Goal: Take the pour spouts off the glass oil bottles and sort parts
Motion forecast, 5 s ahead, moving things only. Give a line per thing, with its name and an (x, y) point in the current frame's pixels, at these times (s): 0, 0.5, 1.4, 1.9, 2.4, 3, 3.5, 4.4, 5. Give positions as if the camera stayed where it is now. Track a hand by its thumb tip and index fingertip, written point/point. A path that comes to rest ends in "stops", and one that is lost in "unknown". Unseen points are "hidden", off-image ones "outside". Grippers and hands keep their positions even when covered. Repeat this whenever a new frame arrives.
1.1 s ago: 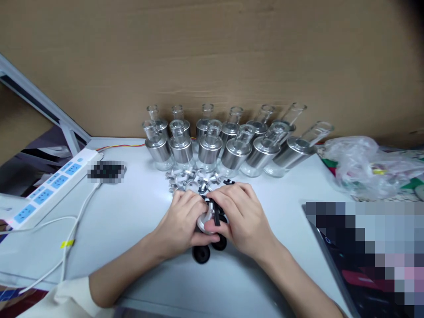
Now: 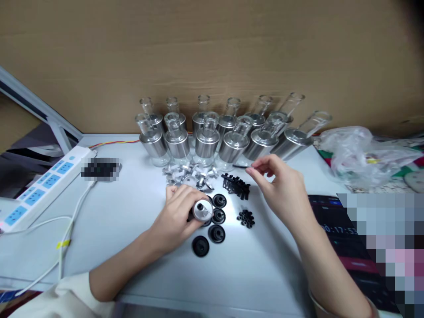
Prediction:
silver metal pour spout: (203, 210) (203, 202) (204, 202) (212, 205) (200, 194) (203, 196) (202, 192) (210, 199) (212, 203)
black plastic spout stem: (242, 166) (237, 174) hidden hidden hidden hidden hidden hidden hidden
small black spout tip insert: (200, 207) (202, 190) (214, 196) (222, 200) (237, 204) (252, 208) hidden hidden hidden
left hand: (206, 211)/(206, 203) (209, 210)/(201, 199) (198, 212)/(207, 195) (204, 213)/(212, 200) (195, 202)/(202, 189) (198, 202)/(202, 191) (200, 200)/(198, 192) (200, 200)/(202, 189) (202, 206)/(207, 195)
right hand: (247, 167)/(250, 172) (254, 174)/(242, 173) (218, 189)/(215, 197) (219, 186)/(227, 205) (231, 186)/(241, 199) (244, 202)/(256, 212) (242, 187)/(245, 196) (217, 190)/(222, 214) (217, 191)/(229, 216)

